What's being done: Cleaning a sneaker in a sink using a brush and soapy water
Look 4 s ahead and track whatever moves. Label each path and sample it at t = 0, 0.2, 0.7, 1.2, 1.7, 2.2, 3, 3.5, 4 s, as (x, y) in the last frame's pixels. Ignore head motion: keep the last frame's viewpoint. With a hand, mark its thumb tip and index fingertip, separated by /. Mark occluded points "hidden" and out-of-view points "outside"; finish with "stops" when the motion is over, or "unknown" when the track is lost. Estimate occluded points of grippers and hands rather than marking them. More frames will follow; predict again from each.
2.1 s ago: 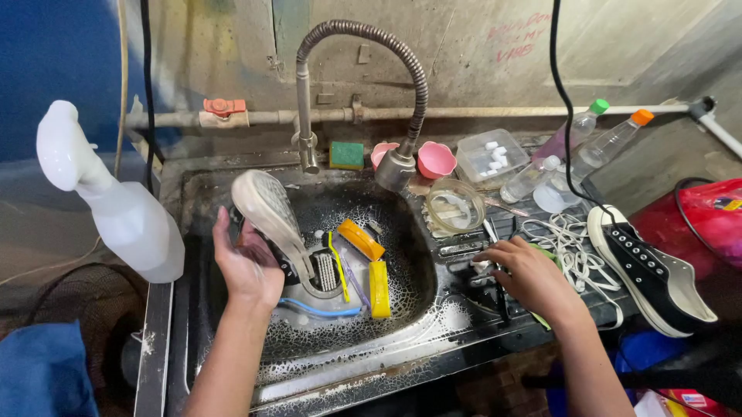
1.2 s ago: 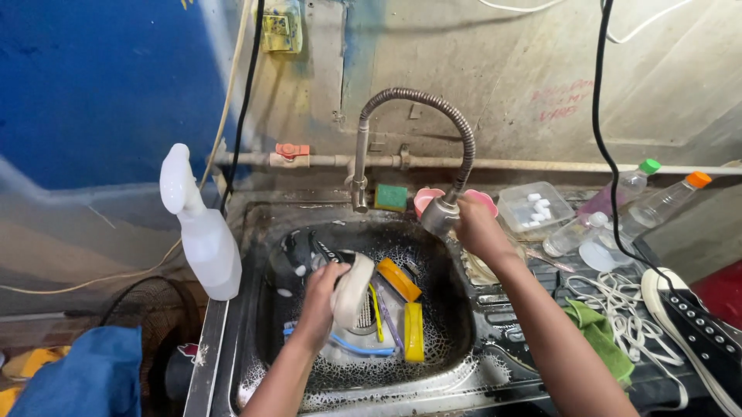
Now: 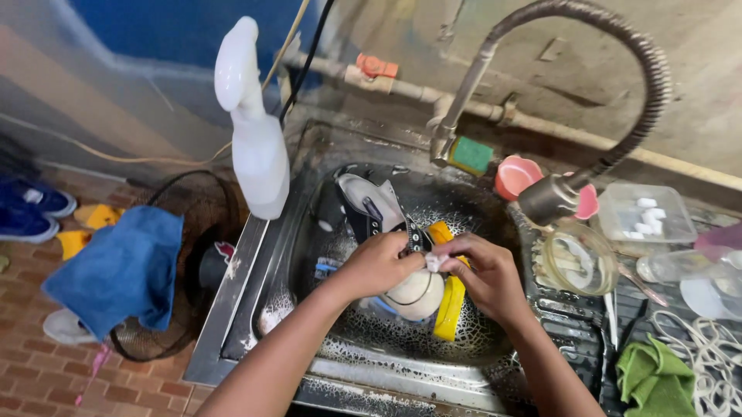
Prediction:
black canvas sneaker with white sole: (392, 237) (378, 234) (372, 237) (368, 245) (368, 245) (370, 248) (378, 246) stops
small white sponge piece: (434, 262) (424, 266) (418, 280) hidden hidden hidden hidden hidden hidden
left hand: (425, 260)/(404, 266) (421, 255)/(400, 262) (422, 254)/(404, 260) (422, 265)/(408, 264) (426, 265)/(414, 267) (428, 271)/(412, 273) (432, 265)/(416, 271) stops
right hand: (437, 264)/(434, 258) (426, 267)/(425, 269) (422, 276)/(431, 278) (417, 295)/(421, 297) (391, 316)/(396, 318) (408, 311)/(417, 313) (422, 334)/(402, 326) (426, 307)/(429, 309) (403, 338)/(411, 324)

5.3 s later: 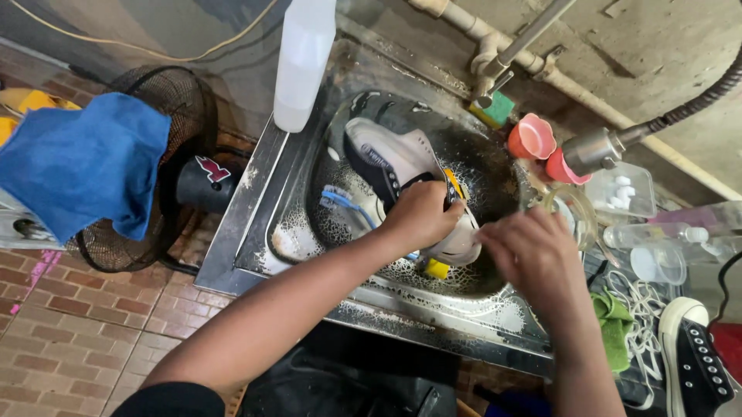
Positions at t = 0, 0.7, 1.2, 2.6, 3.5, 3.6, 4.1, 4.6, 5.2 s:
black canvas sneaker with white sole: (408, 183) (438, 169) (437, 162) (450, 181) (424, 169) (419, 165) (414, 160) (409, 160) (404, 166)
small white sponge piece: hidden (453, 218) (466, 189) (482, 184) hidden hidden hidden hidden (455, 215)
left hand: (463, 202)/(442, 210) (450, 178)/(444, 195) (443, 171)/(443, 185) (440, 184)/(436, 198) (430, 155)/(426, 172) (436, 159)/(429, 177) (440, 161)/(431, 176) (448, 178)/(435, 192) (445, 176)/(429, 192)
right hand: (479, 239)/(484, 238) (457, 210)/(457, 209) (472, 190)/(465, 200) (486, 173)/(484, 180) (452, 212)/(448, 218) (465, 198)/(463, 205) (467, 203)/(474, 214) (458, 214)/(461, 223) (467, 215)/(453, 212)

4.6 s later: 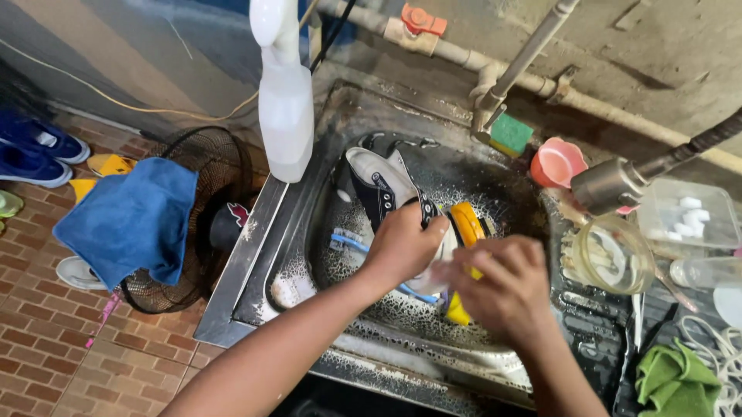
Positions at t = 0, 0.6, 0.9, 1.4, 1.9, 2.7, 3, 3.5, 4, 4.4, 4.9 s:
black canvas sneaker with white sole: (400, 206) (399, 212) (397, 210) (399, 210) (403, 214) (418, 218) (434, 221) (484, 236) (441, 229) (431, 234) (430, 230)
small white sponge piece: hidden (447, 267) (449, 269) (453, 272) hidden hidden (459, 271) (503, 210) (505, 210) (462, 220) hidden
left hand: (441, 225)/(432, 238) (443, 220)/(429, 237) (444, 222)/(426, 235) (444, 221)/(430, 233) (453, 225)/(439, 234) (454, 230)/(435, 246) (459, 230)/(437, 249) (494, 246)/(482, 268) (441, 212)/(436, 224) (435, 210)/(426, 218) (426, 204)/(421, 217)
right hand: (450, 265)/(455, 274) (460, 267)/(445, 263) (450, 264)/(451, 274) (465, 265)/(451, 265) (439, 302)/(427, 293) (459, 261)/(461, 264) (458, 264)/(460, 268) (496, 213)/(488, 197) (511, 204)/(511, 201) (471, 210)/(472, 222) (478, 207)/(472, 223)

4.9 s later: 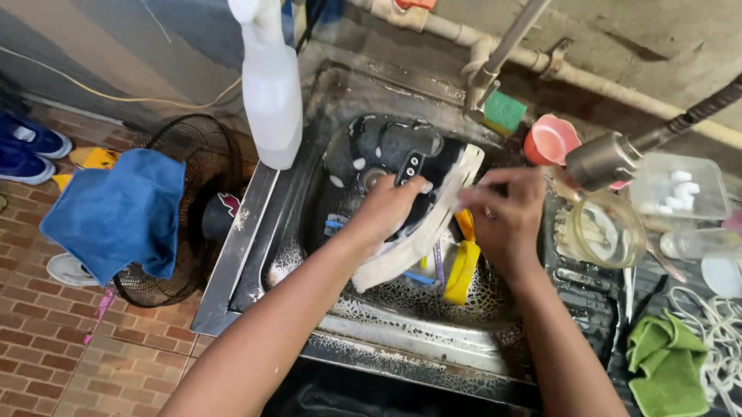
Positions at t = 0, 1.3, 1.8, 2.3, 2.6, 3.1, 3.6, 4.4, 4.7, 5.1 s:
black canvas sneaker with white sole: (423, 214) (419, 212) (422, 214) (422, 215) (423, 216) (415, 213) (416, 209) (405, 206) (400, 203) (396, 204)
left hand: (418, 188)/(414, 201) (420, 182)/(415, 198) (419, 184)/(413, 198) (416, 184)/(409, 196) (419, 185)/(415, 201) (413, 180)/(410, 195) (413, 183)/(407, 193) (388, 181)/(390, 193) (384, 173)/(391, 183) (393, 176)/(398, 189)
right hand: (471, 189)/(465, 205) (427, 233)/(421, 243) (444, 218)/(443, 231) (442, 213)/(443, 227) (437, 220)/(438, 234) (425, 229)/(431, 223) (446, 206)/(446, 217) (412, 263)/(413, 271) (420, 256)/(417, 267) (397, 281)/(385, 287)

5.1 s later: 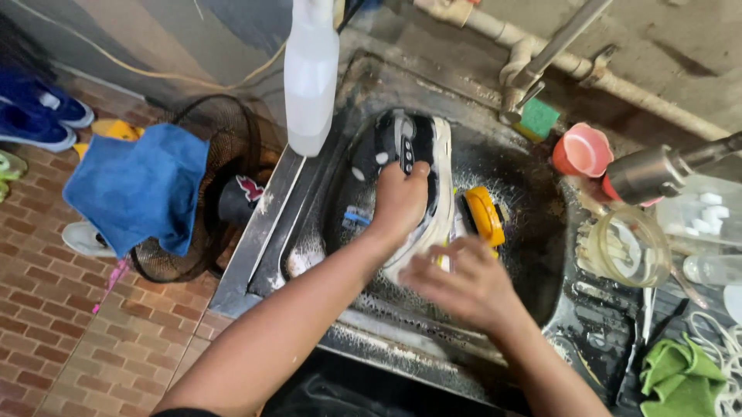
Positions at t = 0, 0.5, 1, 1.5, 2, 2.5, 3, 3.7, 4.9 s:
black canvas sneaker with white sole: (423, 195) (449, 203) (450, 209) (457, 209) (463, 212) (469, 214) (465, 215) (467, 218) (454, 216)
small white sponge piece: hidden (465, 217) hidden hidden hidden (539, 172) (522, 183) (499, 199) hidden
left hand: (424, 166)/(426, 180) (452, 178)/(448, 195) (456, 186)/(450, 207) (452, 181)/(445, 198) (473, 189)/(463, 206) (473, 189)/(460, 207) (465, 187)/(455, 204) (470, 198)/(458, 216) (458, 177)/(444, 191)
right hand: (421, 271)/(409, 275) (478, 205)/(471, 214) (476, 208)/(468, 223) (471, 238)/(461, 252) (526, 184)/(521, 196) (543, 168)/(545, 175) (530, 174)/(536, 191) (508, 189)/(508, 202) (497, 211)/(496, 221)

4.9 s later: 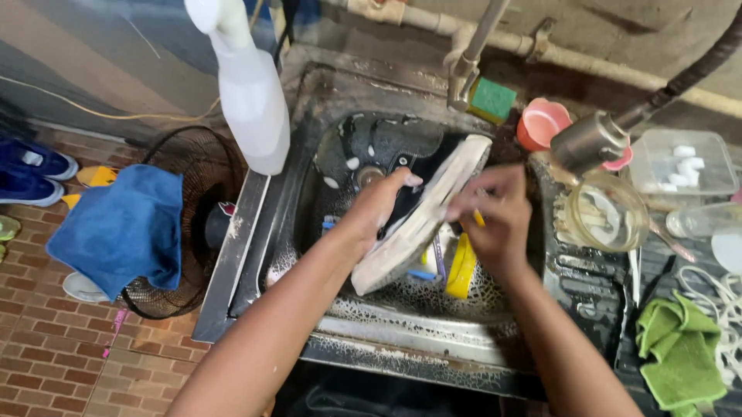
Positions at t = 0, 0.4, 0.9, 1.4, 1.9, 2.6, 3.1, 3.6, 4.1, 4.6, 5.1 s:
black canvas sneaker with white sole: (417, 211) (420, 210) (425, 197) (431, 199) (428, 206) (415, 210) (416, 215) (418, 215) (418, 213) (423, 208) (430, 205)
small white sponge piece: hidden hidden (422, 220) (501, 154) (484, 179) (445, 188) (458, 185) (468, 181) (479, 177) (489, 174) (499, 174)
left hand: (413, 173)/(406, 187) (410, 168)/(406, 180) (415, 179)/(412, 193) (415, 196)/(425, 168) (442, 180)/(441, 179) (435, 175)/(437, 177) (435, 180)/(435, 183) (436, 177)/(438, 181) (436, 180)/(441, 192) (449, 185)/(455, 186) (452, 191)/(456, 183)
right hand: (450, 200)/(450, 210) (441, 212)/(436, 233) (431, 208)/(431, 218) (508, 158)/(507, 164) (484, 178)/(492, 181) (457, 178)/(456, 194) (476, 171)/(472, 183) (461, 181)/(460, 200) (452, 206)/(445, 216) (501, 165)/(504, 171) (500, 165)/(502, 173)

